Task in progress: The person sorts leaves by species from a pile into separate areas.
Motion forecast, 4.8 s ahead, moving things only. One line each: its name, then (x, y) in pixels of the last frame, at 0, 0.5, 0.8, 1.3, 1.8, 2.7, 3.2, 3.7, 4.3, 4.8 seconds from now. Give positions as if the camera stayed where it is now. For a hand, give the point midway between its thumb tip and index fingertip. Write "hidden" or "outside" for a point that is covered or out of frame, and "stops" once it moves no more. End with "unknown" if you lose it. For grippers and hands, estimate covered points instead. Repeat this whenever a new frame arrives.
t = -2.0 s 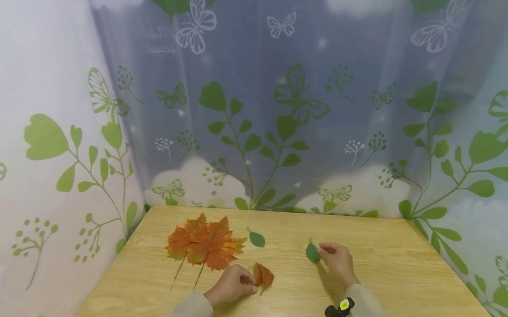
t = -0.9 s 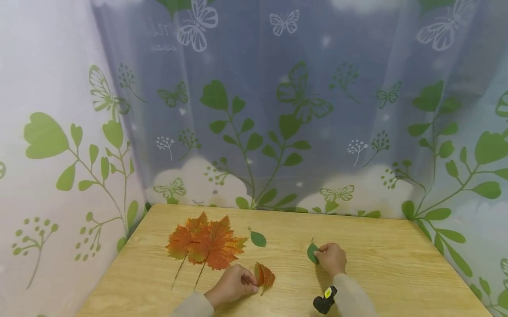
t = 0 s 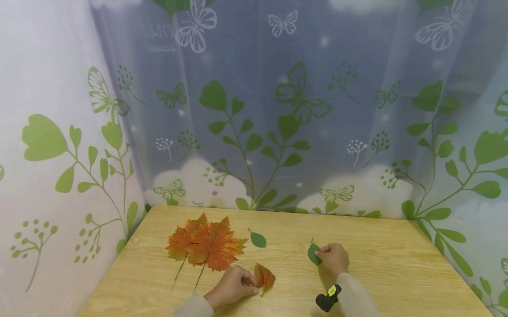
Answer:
small green leaf: (314, 254) (315, 253) (315, 250) (316, 245) (321, 242) (347, 261) (352, 266) stops
left hand: (259, 282) (259, 283) (260, 283) (260, 283) (260, 283) (260, 283) (260, 283) (260, 283) (255, 278) (253, 234)
right hand: (316, 248) (316, 244) (316, 244) (317, 241) (324, 240) (350, 254) (354, 260) stops

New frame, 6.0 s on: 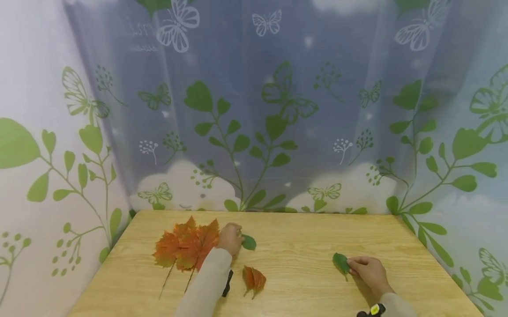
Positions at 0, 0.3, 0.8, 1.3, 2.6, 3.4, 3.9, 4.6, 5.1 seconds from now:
small green leaf: (248, 242) (250, 244) (254, 239) (252, 235) (316, 220) (326, 259) (325, 251) (333, 262) (332, 262)
left hand: (244, 229) (245, 231) (243, 234) (243, 233) (303, 226) (316, 259) (317, 255) (324, 266) (325, 268)

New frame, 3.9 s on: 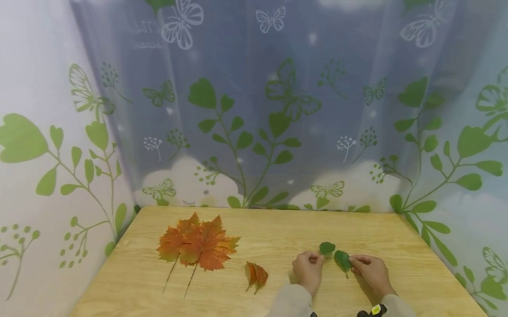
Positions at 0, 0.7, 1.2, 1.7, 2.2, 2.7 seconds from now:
small green leaf: (327, 248) (335, 259) stops
left hand: (319, 252) (326, 264) (327, 265) stops

